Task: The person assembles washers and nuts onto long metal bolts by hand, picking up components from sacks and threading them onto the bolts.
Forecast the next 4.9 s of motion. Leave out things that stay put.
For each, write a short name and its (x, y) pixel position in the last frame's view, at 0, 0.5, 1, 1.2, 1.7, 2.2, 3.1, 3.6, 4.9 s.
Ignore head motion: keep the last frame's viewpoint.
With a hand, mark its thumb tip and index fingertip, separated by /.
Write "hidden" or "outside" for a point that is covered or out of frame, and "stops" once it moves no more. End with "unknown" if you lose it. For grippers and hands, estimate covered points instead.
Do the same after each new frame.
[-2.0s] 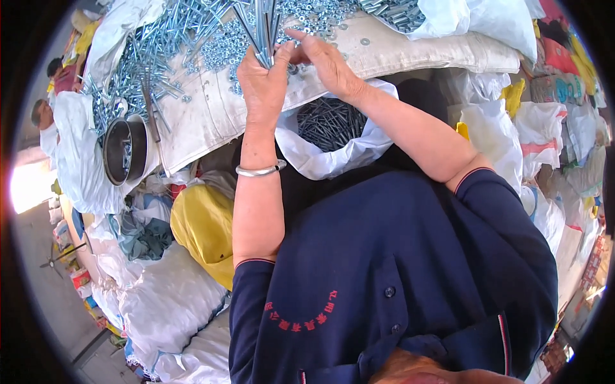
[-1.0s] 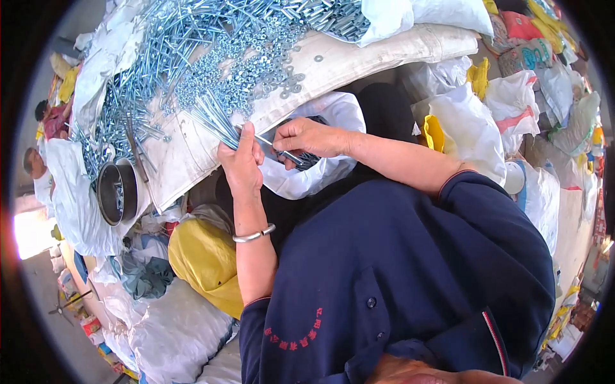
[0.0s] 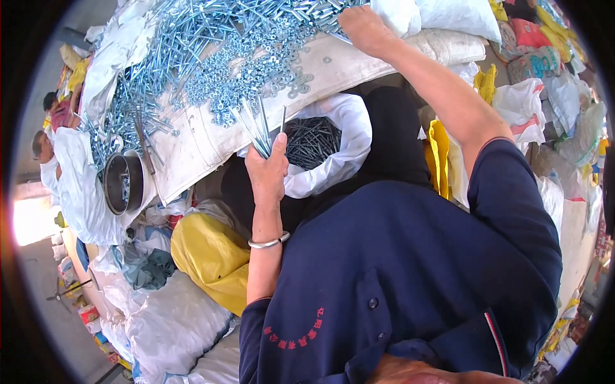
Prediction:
bundle of long silver bolts: (258, 131) (263, 129) (263, 131) (261, 132) (244, 138) (243, 141) (250, 137) stops
long silver bolt: (283, 123) (292, 122) (290, 124) (289, 124) (271, 130) (268, 132) (274, 130) stops
short metal sleeve: hidden (303, 84) (295, 99) (294, 103) (271, 128) (268, 130) (276, 129) stops
left hand: (282, 133)/(280, 141) (291, 134)/(287, 140) (289, 139)/(282, 139) (287, 140)/(276, 139) (263, 139)/(268, 145) (262, 141)/(266, 148) (271, 143)/(266, 143) (267, 141)/(269, 148) (266, 138)/(267, 144)
right hand: (348, 27)/(345, 23) (313, 70)/(304, 75) (303, 84)/(296, 85) (300, 91)/(295, 90) (278, 84)/(271, 81) (276, 91)/(273, 89) (282, 121)/(274, 114) (272, 74)/(266, 72) (281, 113)/(270, 108)

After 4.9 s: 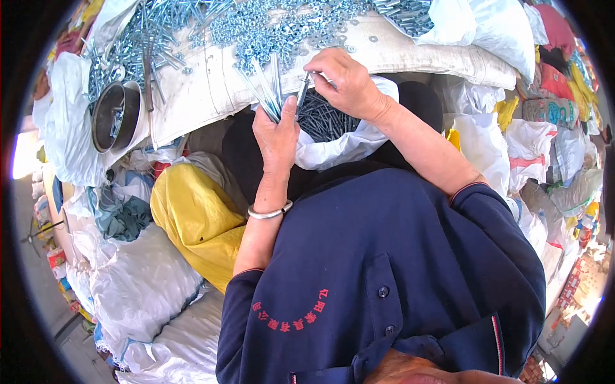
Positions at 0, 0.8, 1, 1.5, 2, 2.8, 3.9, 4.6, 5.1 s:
bundle of long silver bolts: (269, 92) (217, 61) (228, 35) (266, 23) (274, 15) (283, 17) (267, 28) (272, 48) (282, 71)
long silver bolt: (303, 92) (301, 49) (299, 51) (294, 54) (294, 47) (297, 48) (300, 74) (321, 110) hidden
left hand: (291, 98)/(289, 105) (251, 62)/(254, 69) (275, 39)/(269, 38) (293, 41)/(284, 45) (296, 24)/(282, 29) (303, 26)/(288, 26) (296, 47)/(288, 52) (302, 61)/(296, 68) (296, 85)/(292, 96)
right hand: (317, 76)/(309, 67) (296, 39)/(293, 34) (291, 50)/(291, 41) (306, 39)/(293, 35) (307, 28)/(284, 34) (321, 28)/(304, 20) (296, 86)/(301, 93) (322, 99)/(309, 114) (399, 14)/(393, 13)

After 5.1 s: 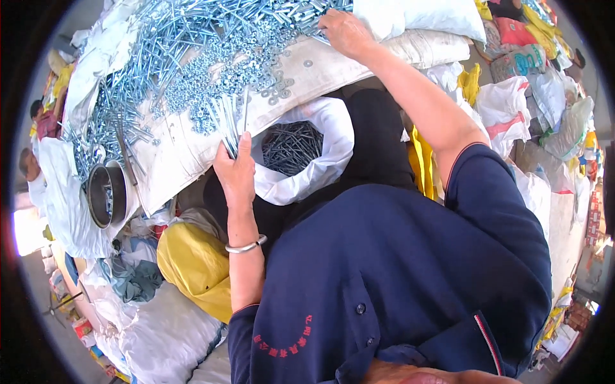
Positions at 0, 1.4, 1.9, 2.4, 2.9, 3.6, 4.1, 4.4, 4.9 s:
bundle of long silver bolts: (231, 125) (233, 146) (235, 151) (237, 154) (213, 166) (207, 173) (219, 166) (222, 162) (222, 161)
long silver bolt: hidden (261, 126) (264, 133) (264, 142) (237, 144) (228, 150) (241, 144) stops
left hand: (246, 134)/(246, 144) (256, 150)/(255, 160) (257, 157)/(256, 165) (260, 159)/(255, 168) (232, 163)/(238, 169) (225, 169)/(231, 173) (241, 164)/(241, 171) stops
right hand: (326, 29)/(321, 29) (269, 95)/(266, 99) (271, 104)/(267, 108) (267, 125)/(268, 128) (271, 89)/(272, 86) (241, 117)/(241, 114) (242, 120)/(238, 116) (246, 124)/(241, 118) (249, 122)/(244, 116)

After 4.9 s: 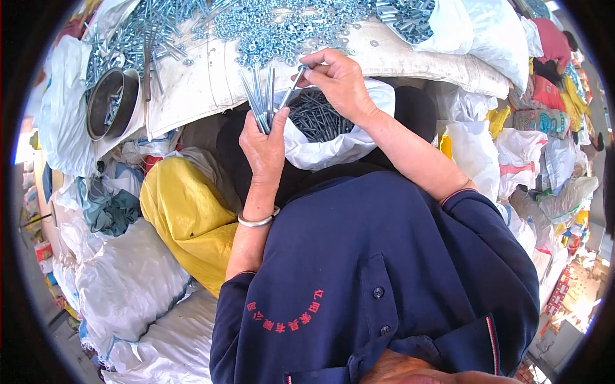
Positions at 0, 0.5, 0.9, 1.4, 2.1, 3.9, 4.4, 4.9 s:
bundle of long silver bolts: (260, 101) (269, 103) (265, 99) (261, 100) (237, 81) (292, 13) (290, 14) (297, 48)
long silver bolt: (291, 90) (296, 93) (297, 89) (293, 87) (308, 45) (305, 46) (300, 50) (316, 95)
left hand: (285, 109)/(272, 115) (291, 112)/(289, 118) (286, 103)/(284, 113) (283, 104)/(282, 114) (259, 84)/(259, 93) (313, 26)/(298, 25) (310, 30)/(298, 27) (318, 66)/(304, 66)
right hand: (306, 72)/(302, 64) (310, 78)/(303, 71) (317, 47)/(313, 43) (303, 63)/(295, 61) (309, 42)/(306, 37) (322, 33)/(310, 20) (311, 40)/(311, 20) (377, 16)/(374, 10)

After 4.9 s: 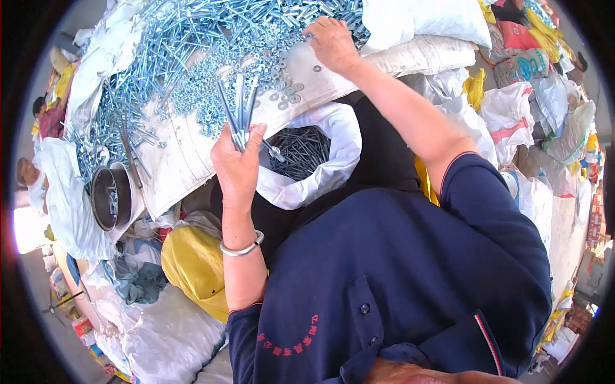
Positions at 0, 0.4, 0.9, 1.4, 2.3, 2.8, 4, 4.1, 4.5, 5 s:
bundle of long silver bolts: (238, 113) (245, 121) (247, 138) (244, 147) (213, 167) (224, 164) (233, 158) stops
long silver bolt: hidden (267, 112) (279, 126) (271, 136) (237, 149) (248, 146) (259, 140) stops
short metal sleeve: hidden hidden (289, 84) (272, 130) (240, 162) (250, 158) hidden hidden hidden hidden
left hand: (262, 123)/(252, 125) (262, 130)/(264, 146) (271, 144)/(269, 155) (265, 152)/(264, 159) (227, 163)/(237, 169) (248, 161)/(247, 172) (257, 154)/(258, 166) stops
right hand: (310, 38)/(305, 34) (326, 33)/(321, 25) (293, 79)/(282, 72) (278, 121)/(275, 119) (253, 121)/(247, 118) (256, 112)/(251, 109) (265, 122)/(254, 118) (263, 123)/(253, 119) (257, 123)/(249, 117) (255, 122)/(251, 113)

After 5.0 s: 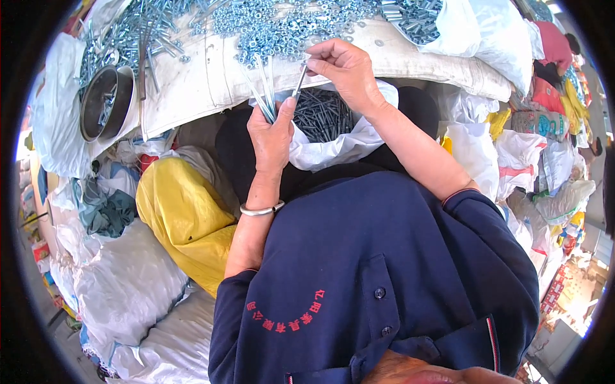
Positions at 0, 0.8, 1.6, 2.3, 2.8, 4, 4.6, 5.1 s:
bundle of long silver bolts: (263, 94) (261, 93) (264, 94) (266, 95) (244, 65) (288, 11) (299, 12) (304, 11)
long silver bolt: (299, 84) (294, 88) (298, 88) (303, 90) (312, 55) (306, 45) (315, 45) (316, 45)
short metal sleeve: hidden (292, 100) (295, 99) (301, 94) (309, 63) hidden hidden hidden
left hand: (291, 99)/(286, 109) (285, 97)/(286, 106) (287, 98)/(289, 103) (293, 99)/(288, 110) (269, 69)/(270, 77) (314, 20)/(305, 20) (323, 22)/(305, 20) (326, 23)/(308, 20)
right hand: (309, 65)/(307, 55) (311, 40)/(302, 33) (319, 35)/(313, 31) (315, 67)/(312, 62) (310, 47)/(306, 48) (302, 53)/(311, 44) (339, 30)/(327, 17) (347, 25)/(337, 10)

